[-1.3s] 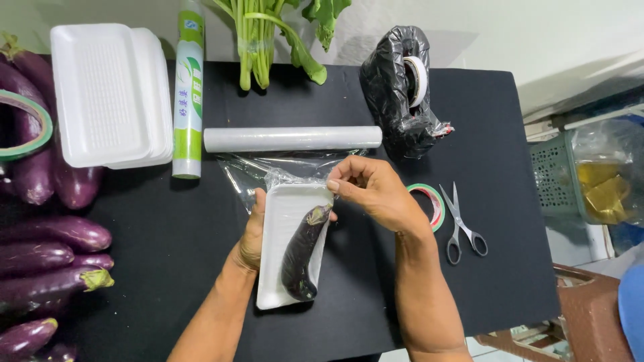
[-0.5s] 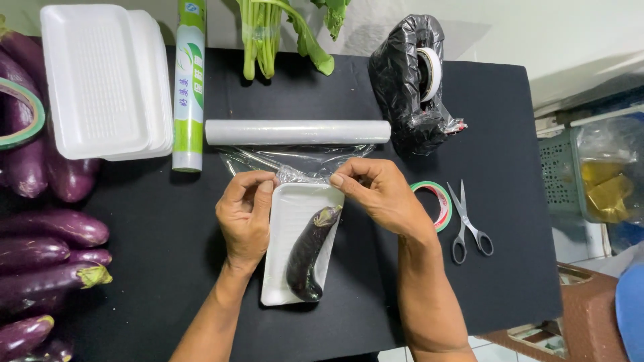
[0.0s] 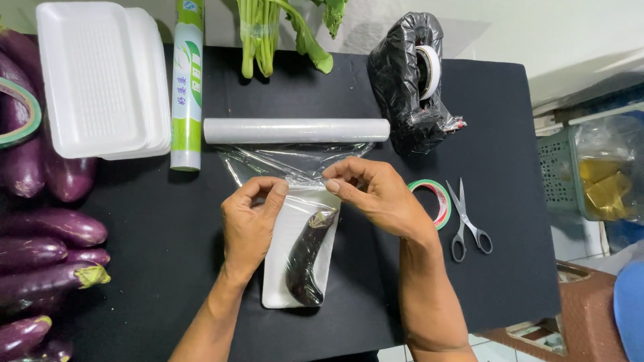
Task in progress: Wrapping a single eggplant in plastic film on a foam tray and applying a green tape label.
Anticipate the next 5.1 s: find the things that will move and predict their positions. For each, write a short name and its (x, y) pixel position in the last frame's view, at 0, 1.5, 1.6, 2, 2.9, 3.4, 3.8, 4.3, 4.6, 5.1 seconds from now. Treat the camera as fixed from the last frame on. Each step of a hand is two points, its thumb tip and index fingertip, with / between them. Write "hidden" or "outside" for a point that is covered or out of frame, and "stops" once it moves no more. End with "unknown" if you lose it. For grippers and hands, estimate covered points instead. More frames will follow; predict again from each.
film-wrapped white foam tray with eggplant: (300, 247) (313, 261) (313, 261) (309, 262) (302, 255) (307, 261) stops
piece of clear tape: hidden hidden hidden hidden hidden hidden hidden (460, 104) (459, 133) (450, 135)
left hand: (284, 182)/(285, 183) (305, 197)/(311, 210) (305, 198)/(311, 210) (309, 200)/(309, 195) (286, 183)/(289, 196) (292, 185)/(303, 203) stops
right hand: (326, 183)/(324, 180) (315, 188)/(327, 202) (313, 189)/(326, 202) (304, 196)/(325, 205) (325, 194)/(312, 204) (326, 191)/(330, 212) (464, 114)/(456, 114) (474, 104)/(464, 113) (466, 134)/(459, 138) (446, 135)/(443, 143)

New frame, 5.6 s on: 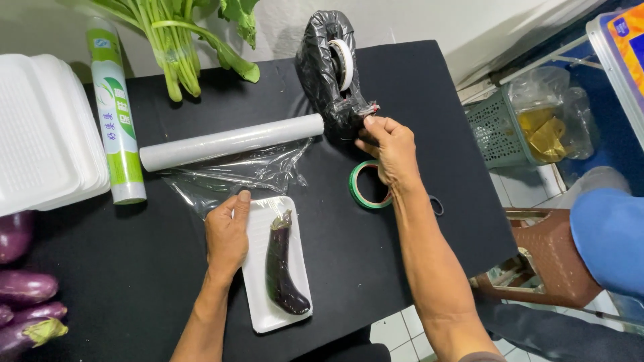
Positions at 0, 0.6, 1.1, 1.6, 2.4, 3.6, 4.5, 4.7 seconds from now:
film-wrapped white foam tray with eggplant: (275, 263) (276, 264) (275, 265) (275, 264) (277, 264) (294, 295) (308, 323) (309, 318)
piece of clear tape: (369, 117) (383, 112) (383, 106) (384, 114) (380, 115) (297, 264) (303, 303) hidden
left hand: (243, 195)/(255, 213) (244, 195)/(257, 212) (244, 194)/(257, 212) (244, 194)/(257, 211) (246, 194)/(258, 213) (267, 289)/(291, 270) (275, 335)/(298, 301) (280, 319)/(292, 296)
right hand: (365, 116)/(366, 126) (384, 111)/(384, 125) (396, 103)/(394, 122) (385, 116)/(389, 132) (378, 118)/(383, 131) (300, 264)/(316, 264) (305, 312)/(321, 292) (305, 305)/(302, 285)

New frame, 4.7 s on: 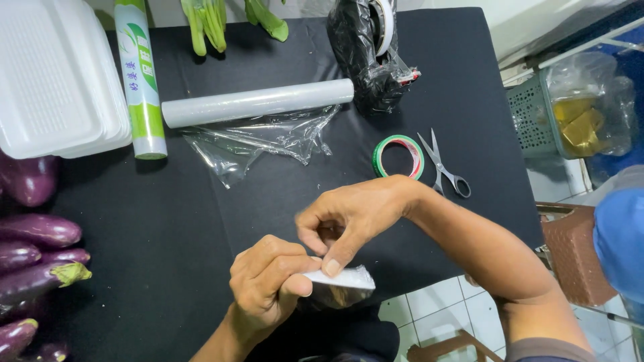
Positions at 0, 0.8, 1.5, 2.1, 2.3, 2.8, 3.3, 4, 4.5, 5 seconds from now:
film-wrapped white foam tray with eggplant: (334, 288) (295, 250) (292, 241) (294, 238) (284, 228) (284, 198) (281, 204) (292, 223) (288, 226) (288, 226)
piece of clear tape: hidden hidden hidden hidden hidden hidden hidden hidden (411, 85) (426, 93)
left hand: (307, 284)/(316, 264) (258, 183)/(285, 183) (228, 177)/(273, 171) (240, 176)/(262, 198) (214, 176)/(243, 193) (234, 164)/(274, 182) (238, 168)/(273, 192) (283, 166)/(269, 171) (393, 81)/(414, 61) (392, 83)/(414, 73)
right hand: (329, 274)/(325, 255) (331, 190)/(301, 213) (311, 166)/(303, 205) (312, 173)/(314, 214) (303, 203)/(310, 224) (310, 178)/(302, 188) (302, 189)/(296, 198) (407, 56)/(404, 62) (409, 87)/(403, 94) (443, 98)/(428, 105)

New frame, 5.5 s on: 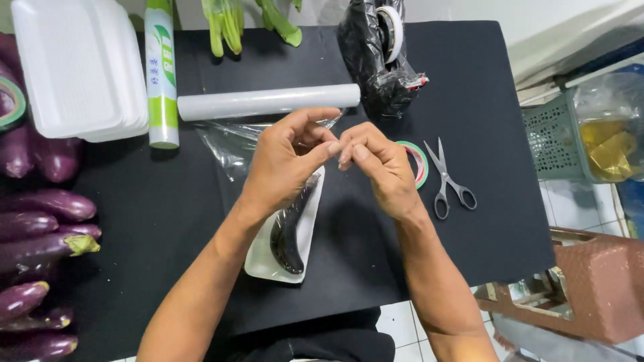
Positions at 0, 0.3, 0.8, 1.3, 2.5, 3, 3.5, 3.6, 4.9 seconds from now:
film-wrapped white foam tray with eggplant: (286, 226) (286, 226) (286, 226) (286, 226) (289, 220) (295, 219) (310, 243) (309, 245) (303, 244)
piece of clear tape: (338, 149) (312, 150) (305, 166) (316, 155) (319, 146) (310, 144) (298, 203) (300, 213) (283, 205)
left hand: (341, 147)/(338, 112) (302, 145)/(298, 111) (293, 165)/(305, 160) (313, 181)/(315, 186) (271, 176)/(265, 184) (276, 179)/(272, 179) (259, 234)/(289, 213) (258, 236)/(286, 215) (264, 229)/(285, 212)
right hand: (355, 147)/(341, 165) (323, 147)/(315, 168) (343, 158)/(313, 167) (333, 162)/(320, 137) (324, 143)/(323, 139) (327, 141)/(328, 130) (327, 197)/(329, 193) (317, 201)/(326, 198) (284, 209)/(294, 201)

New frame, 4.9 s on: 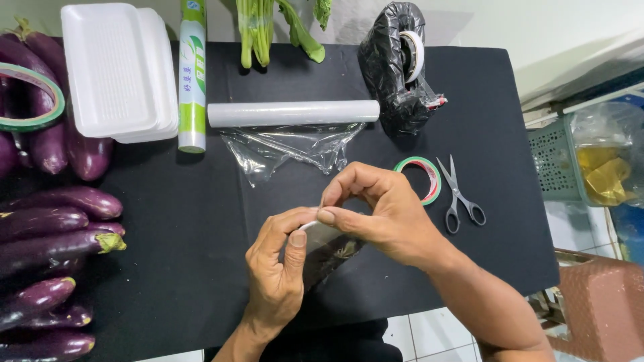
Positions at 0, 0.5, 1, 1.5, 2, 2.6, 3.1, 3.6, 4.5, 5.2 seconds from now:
film-wrapped white foam tray with eggplant: (327, 249) (334, 259) (330, 260) (304, 247) (290, 237) (271, 219) (273, 208) (281, 196) (289, 221) (293, 220)
piece of clear tape: (319, 209) (320, 227) (311, 231) hidden hidden hidden hidden hidden hidden hidden
left hand: (300, 231)/(317, 217) (320, 245)/(315, 240) (310, 242)/(310, 233) (274, 198)/(280, 203) (232, 185)/(243, 195) (188, 194)/(210, 186) (190, 201)/(207, 193) (204, 204)/(217, 190) (218, 231)/(229, 195) (253, 177)/(277, 166)
right hand: (320, 213)/(328, 206) (322, 217)/(329, 220) (308, 229)/(320, 234) (338, 166)/(323, 177) (316, 214)/(303, 227) (330, 204)/(297, 212) (349, 191)/(293, 207) (347, 191)/(325, 187) (371, 215)/(342, 170) (318, 209)/(307, 183)

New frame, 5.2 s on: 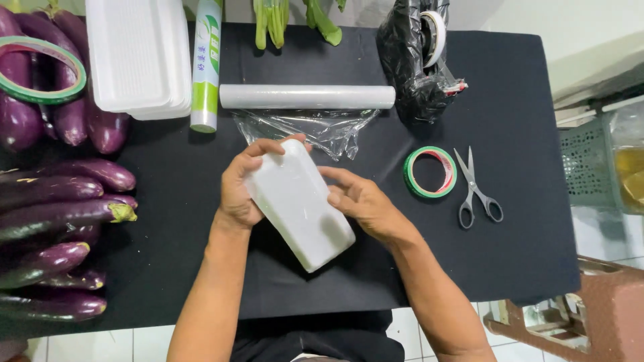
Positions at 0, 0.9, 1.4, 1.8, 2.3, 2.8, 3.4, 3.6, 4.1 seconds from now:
film-wrapped white foam tray with eggplant: (300, 206) (318, 200) (307, 199) stops
piece of clear tape: hidden hidden hidden (463, 104) (451, 106) (467, 109) (364, 176) (337, 181) (325, 191)
left hand: (261, 161)/(286, 151) (305, 238)/(312, 170) (434, 106)/(442, 58) (434, 104)/(454, 65) (436, 104)/(464, 92) (434, 104)/(466, 91) (353, 170)/(357, 151) (332, 172)/(341, 156) (325, 202)/(329, 185)
right hand: (326, 197)/(317, 170) (355, 257)/(341, 257) (442, 72)/(440, 72) (473, 111)/(462, 125) (453, 113)/(446, 129) (477, 115)/(467, 130) (407, 177)/(373, 203) (387, 185)/(359, 215) (367, 200)/(346, 225)

